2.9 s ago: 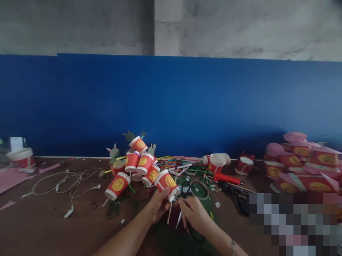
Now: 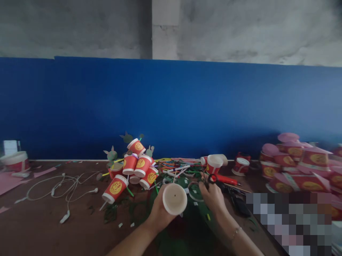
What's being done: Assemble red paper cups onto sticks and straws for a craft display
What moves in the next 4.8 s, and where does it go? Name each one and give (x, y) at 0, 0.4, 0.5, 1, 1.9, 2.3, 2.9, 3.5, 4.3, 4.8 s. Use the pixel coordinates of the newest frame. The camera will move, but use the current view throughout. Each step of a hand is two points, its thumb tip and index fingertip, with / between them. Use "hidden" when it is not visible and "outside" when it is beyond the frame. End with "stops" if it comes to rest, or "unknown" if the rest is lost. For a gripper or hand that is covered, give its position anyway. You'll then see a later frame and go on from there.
red paper cup: (175, 199) (171, 194) (171, 194) (164, 188) (155, 184) (161, 186) (162, 187) stops
black-handled scissors: (209, 181) (198, 187) (197, 187) (195, 191) (189, 194) stops
long wooden stick: (166, 217) (166, 217) (166, 217) (166, 217) (163, 203) (192, 166) (172, 178) stops
left hand: (181, 208)/(174, 188) (176, 200)/(168, 182) (176, 200)/(168, 182) (167, 192)/(159, 178) (161, 187)/(151, 178) (164, 188)/(155, 178) (166, 190)/(158, 178) stops
right hand: (200, 183)/(199, 176) (199, 191)/(204, 176) (199, 191)/(205, 176) (203, 196)/(205, 177) (172, 199)/(166, 200) (198, 169)/(194, 170) (177, 182)/(174, 186) stops

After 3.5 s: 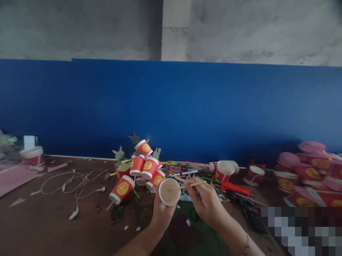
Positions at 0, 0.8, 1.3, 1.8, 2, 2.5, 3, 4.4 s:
red paper cup: (169, 192) (170, 192) (171, 193) (173, 199) (167, 194) (165, 194) (156, 186) (177, 200)
long wooden stick: (187, 186) (186, 187) (187, 188) (174, 197) (165, 194) (156, 185) (185, 197) (202, 173)
left hand: (175, 196)/(167, 182) (175, 197)/(167, 183) (175, 197)/(168, 183) (181, 204)/(170, 187) (178, 202)/(175, 193) (176, 203)/(172, 190) (163, 188)/(160, 185) (181, 204)/(182, 195)
right hand: (188, 187)/(184, 190) (188, 188)/(184, 191) (187, 188)/(183, 192) (182, 197)/(176, 191) (186, 196)/(180, 180) (179, 205)/(173, 203) (208, 202)/(203, 206) (185, 197)/(186, 194)

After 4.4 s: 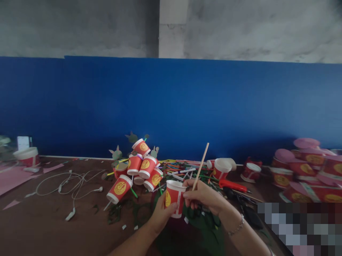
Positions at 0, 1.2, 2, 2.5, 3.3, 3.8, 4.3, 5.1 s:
red paper cup: (174, 198) (174, 198) (175, 198) (175, 198) (175, 198) (175, 198) (175, 198) (164, 187)
long wooden stick: (199, 171) (202, 170) (202, 170) (202, 170) (202, 170) (204, 169) (206, 167) (199, 180)
left hand: (178, 202)/(179, 194) (178, 202)/(180, 193) (178, 202)/(179, 192) (177, 202)/(179, 193) (179, 202)/(179, 193) (178, 202)/(180, 193) (178, 204)/(179, 192) (173, 194)/(164, 184)
right hand: (182, 195)/(183, 192) (182, 196)/(184, 194) (181, 195)/(184, 194) (182, 195)/(183, 194) (184, 197)/(184, 194) (183, 197)/(184, 194) (185, 199)/(185, 193) (213, 189)/(208, 189)

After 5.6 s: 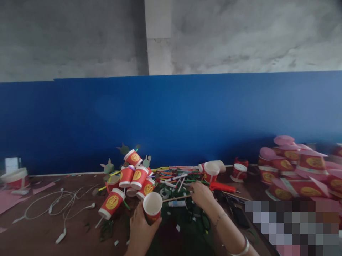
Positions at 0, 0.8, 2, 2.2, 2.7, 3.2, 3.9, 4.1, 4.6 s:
red paper cup: (154, 200) (152, 207) stops
long wooden stick: (179, 198) (180, 190) stops
right hand: (195, 191)/(191, 191) (191, 184)/(190, 188) (182, 173)/(182, 171) (179, 171)/(180, 168) (184, 160)/(182, 164) (175, 166)/(173, 168) (169, 176)/(169, 177) (174, 174)/(175, 177) (184, 169)/(183, 169)

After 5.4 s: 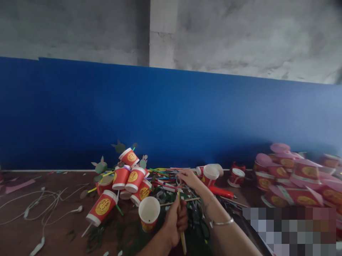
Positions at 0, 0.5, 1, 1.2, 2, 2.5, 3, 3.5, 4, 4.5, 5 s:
bunch of colored straws: (181, 222) (181, 221) (181, 221) (181, 221) (182, 221) (178, 229) (177, 228) (177, 228) (180, 229) stops
left hand: (180, 193)/(185, 204) (180, 196)/(185, 204) (179, 197)/(186, 202) (181, 198)/(186, 202) (186, 199)/(187, 204) (183, 207)/(185, 214) (183, 206)/(184, 215) (183, 205)/(184, 213) (192, 219)/(191, 216) (192, 219)/(193, 219) (188, 210)/(187, 218)
right hand: (177, 177)/(176, 181) (176, 178)/(174, 178) (184, 164)/(184, 170) (184, 166)/(186, 175) (181, 194)/(181, 204) (180, 199)/(177, 207) (180, 201)/(176, 197) (182, 200)/(175, 196) (182, 197)/(177, 205) (184, 198)/(179, 205) (180, 200)/(177, 208)

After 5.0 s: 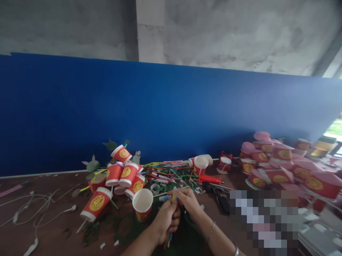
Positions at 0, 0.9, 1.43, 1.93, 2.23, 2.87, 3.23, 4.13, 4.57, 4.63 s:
bunch of colored straws: (172, 215) (166, 213) (176, 226) (167, 211) (166, 209) stops
small clear tape roll: (155, 188) (155, 188) (155, 188) (175, 181) (179, 192) (175, 196) stops
left hand: (179, 197)/(179, 205) (172, 192)/(172, 195) (185, 220)/(186, 228) (172, 194)/(174, 199) (176, 194)/(172, 191) (176, 195)/(174, 191) (175, 195)/(173, 193) (173, 193)/(173, 191) stops
right hand: (172, 189)/(169, 196) (179, 195)/(180, 200) (156, 194)/(154, 194) (175, 176)/(170, 180) (179, 187)/(179, 195) (177, 195)/(179, 205) (178, 198)/(178, 205) (174, 194)/(175, 204) (177, 198)/(175, 203) (177, 198)/(175, 203)

